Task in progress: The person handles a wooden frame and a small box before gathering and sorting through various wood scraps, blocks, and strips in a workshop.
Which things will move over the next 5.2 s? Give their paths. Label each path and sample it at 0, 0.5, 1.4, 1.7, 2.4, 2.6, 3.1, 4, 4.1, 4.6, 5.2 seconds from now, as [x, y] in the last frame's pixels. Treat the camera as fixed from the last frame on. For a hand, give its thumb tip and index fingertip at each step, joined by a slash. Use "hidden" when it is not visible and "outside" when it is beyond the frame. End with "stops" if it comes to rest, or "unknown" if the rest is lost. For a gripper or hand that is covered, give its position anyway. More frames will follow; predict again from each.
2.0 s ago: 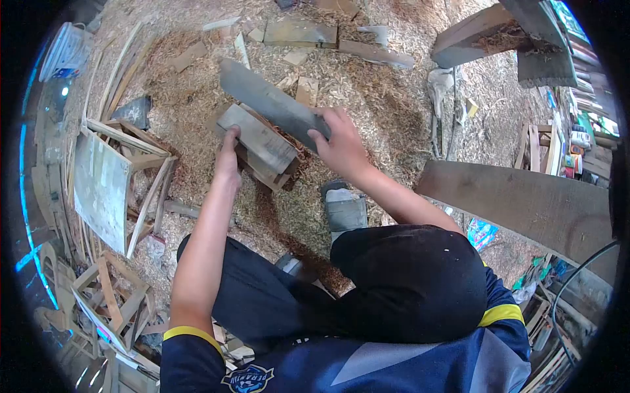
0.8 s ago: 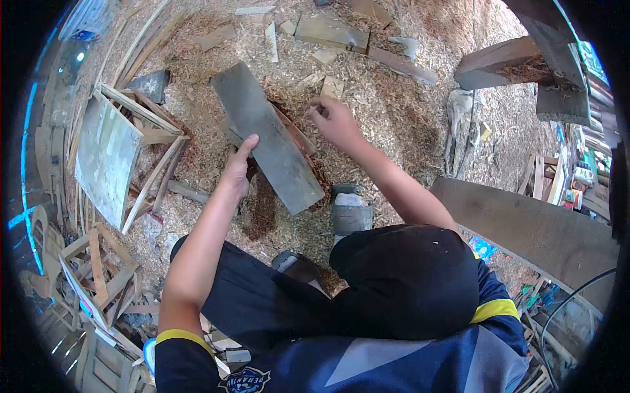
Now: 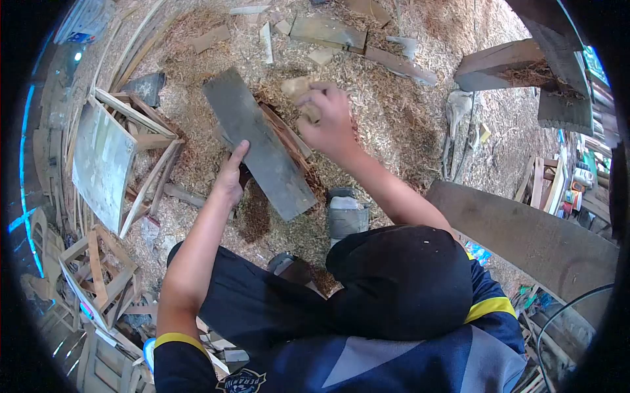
long dark gray plank: [258, 144] [259, 152] [220, 165] [195, 165] [223, 155] [230, 156] [238, 149] [247, 129] [244, 129] [252, 134] [179, 174]
small tan wood block: [301, 96] [255, 138] [198, 155] [168, 161] [198, 146] [206, 145] [220, 141] [225, 140] [224, 146] [232, 143] [171, 208]
pale weathered short board: hidden hidden [269, 115] [271, 126] [293, 114] [301, 120] [251, 141] [257, 130] [257, 131] [265, 133] [176, 171]
gray rectangular wood block: hidden hidden [243, 165] [214, 158] [249, 157] [257, 159] hidden hidden hidden hidden hidden
wide brown board: [288, 136] [278, 139] [260, 146] [233, 135] [258, 133] [260, 131] hidden hidden hidden hidden hidden
left hand: [245, 143]/[251, 141] [230, 147]/[251, 140] [185, 164]/[212, 148] [154, 174]/[178, 150] [184, 159]/[210, 140] [192, 156]/[216, 140] [211, 154]/[238, 135] [218, 145]/[234, 134] [210, 148]/[231, 134] [233, 142]/[242, 135] [171, 211]/[184, 200]
right hand: [308, 116]/[305, 101] [273, 164]/[267, 138] [269, 141]/[265, 127] [281, 152]/[292, 129] [293, 136]/[313, 113] [294, 128]/[308, 110] [258, 140]/[269, 100] [259, 142]/[262, 91] [265, 135]/[273, 86] [269, 140]/[263, 104] [181, 188]/[183, 123]

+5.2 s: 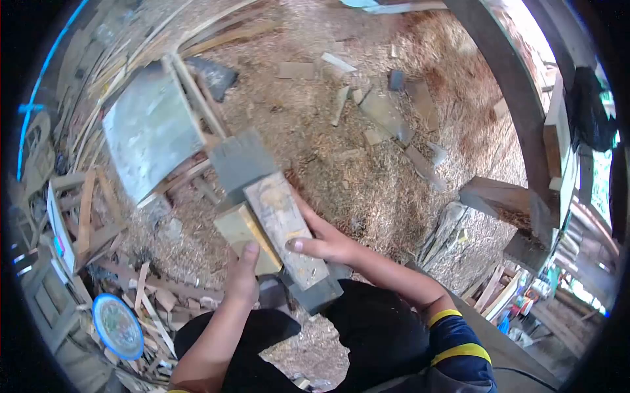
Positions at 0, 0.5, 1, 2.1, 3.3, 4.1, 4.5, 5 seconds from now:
long dark gray plank: [271, 221] outside hidden hidden outside outside outside outside
small tan wood block: [247, 238] [243, 380] hidden outside outside outside outside outside
pale weathered short board: [286, 231] outside hidden hidden outside outside outside outside
left hand: [254, 244]/[248, 227] outside unknown

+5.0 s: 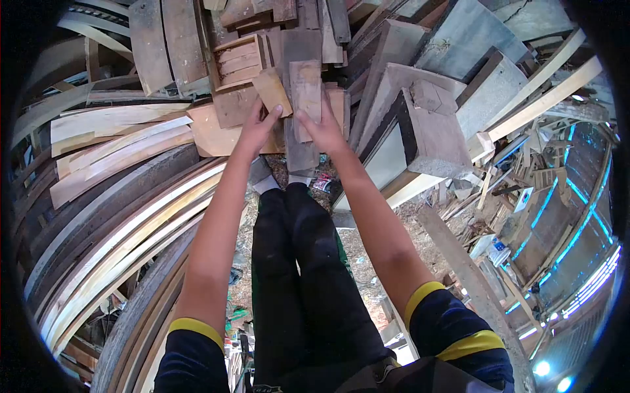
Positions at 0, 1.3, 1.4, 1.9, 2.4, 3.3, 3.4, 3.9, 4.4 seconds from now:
long dark gray plank: [301, 103] [298, 101] [299, 101] [303, 95] [255, 91] [181, 52] stops
small tan wood block: [273, 92] [239, 83] [237, 69] [237, 16] stops
pale weathered short board: [306, 98] outside stops
gray rectangular wood block: hidden hidden hidden hidden hidden hidden [267, 100] [281, 99] [160, 39]
left hand: [282, 109]/[271, 96] [226, 99]/[223, 90] [226, 82]/[225, 76] [232, 85]/[228, 82] [195, 168]/[199, 164] [176, 164]/[181, 159] [188, 162]/[194, 159] [189, 149]/[197, 145] [145, 170]/[151, 163]
right hand: [298, 114]/[316, 84] [298, 53]/[318, 32] [303, 90]/[320, 68] [282, 126]/[321, 102] [238, 130]/[270, 94] [216, 90]/[229, 56] [256, 112]/[280, 79] [266, 131]/[286, 114] [143, 82]/[166, 60]

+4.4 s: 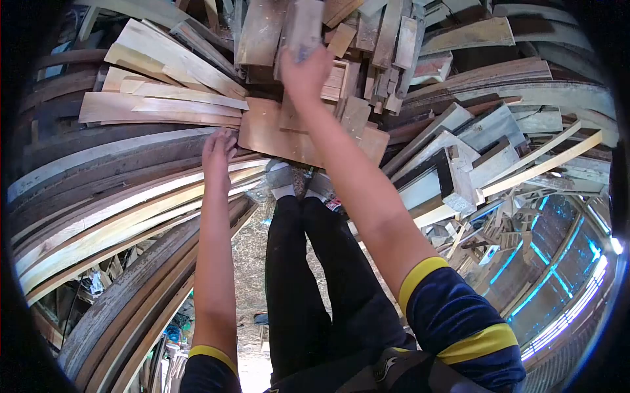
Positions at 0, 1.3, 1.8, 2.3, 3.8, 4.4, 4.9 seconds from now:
gray rectangular wood block: [306, 27] [327, 43] [327, 43] [327, 43] [327, 43] hidden hidden
wide brown board: hidden [357, 134] [340, 123] [259, 23] [298, 36] hidden hidden
short narrow brown board: [354, 118] [387, 141] [385, 147] [339, 86] [317, 35] hidden hidden
left hand: [222, 133]/[225, 129] [333, 144]/[325, 138] [305, 140]/[292, 129] [227, 27]/[227, 27] [272, 220]/[268, 210] [358, 379]/[359, 369] outside/[401, 392]
right hand: [282, 52]/[309, 49] [367, 156]/[388, 150] [362, 160]/[386, 155] [318, 108]/[352, 94] [348, 245]/[362, 236] [385, 374]/[391, 371] outside/[378, 392]

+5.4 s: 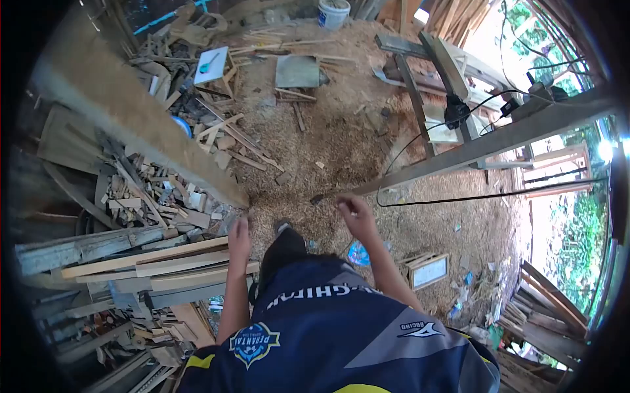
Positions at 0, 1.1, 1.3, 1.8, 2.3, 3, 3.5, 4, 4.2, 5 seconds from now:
thick olive wood block: [376, 120] [376, 120] [376, 120] [376, 120] [377, 122] [377, 113] [356, 110] stops
wood strip with white painted edge: hidden hidden [386, 137] [386, 137] [387, 134] [386, 128] [366, 110] [356, 113] stops
tapered brown board: hidden hidden [394, 124] [394, 124] [394, 124] [394, 124] [394, 124] [394, 124] [394, 124] [379, 118]
left hand: [244, 220]/[249, 220] [319, 73]/[317, 76] [338, 79]/[337, 81] [365, 114]/[364, 114] [377, 116]/[375, 119] [376, 108]/[374, 106] [358, 101]/[356, 102] [358, 108]/[354, 106] stops
right hand: [341, 206]/[341, 198] [362, 82]/[363, 80] [376, 96]/[378, 96] [384, 141]/[389, 139] [384, 141]/[391, 137] [384, 130]/[390, 131] [364, 110]/[370, 110] [372, 118]/[375, 116] [388, 125]/[394, 124] [378, 121]/[384, 123]

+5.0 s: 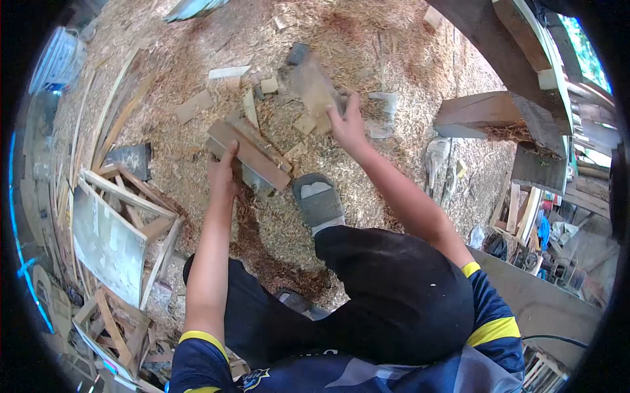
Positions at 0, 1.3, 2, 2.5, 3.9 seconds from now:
thick olive wood block: [248, 157] [240, 190] stops
wood strip with white painted edge: [249, 155] [226, 204] [211, 202] [223, 196] [210, 181]
tapered brown board: [315, 90] [231, 190] [221, 199] stops
small flat tan wood scrap: [305, 124] [305, 124] [304, 121] [274, 122] [208, 159]
left hand: [236, 144]/[227, 141] [209, 177]/[202, 176] [184, 181]/[193, 180] [190, 178]/[205, 171] [199, 192]/[204, 187]
right hand: [329, 109]/[345, 95] [256, 195]/[247, 175] [303, 135]/[298, 115] [289, 134]/[275, 122] [237, 172]/[210, 158]

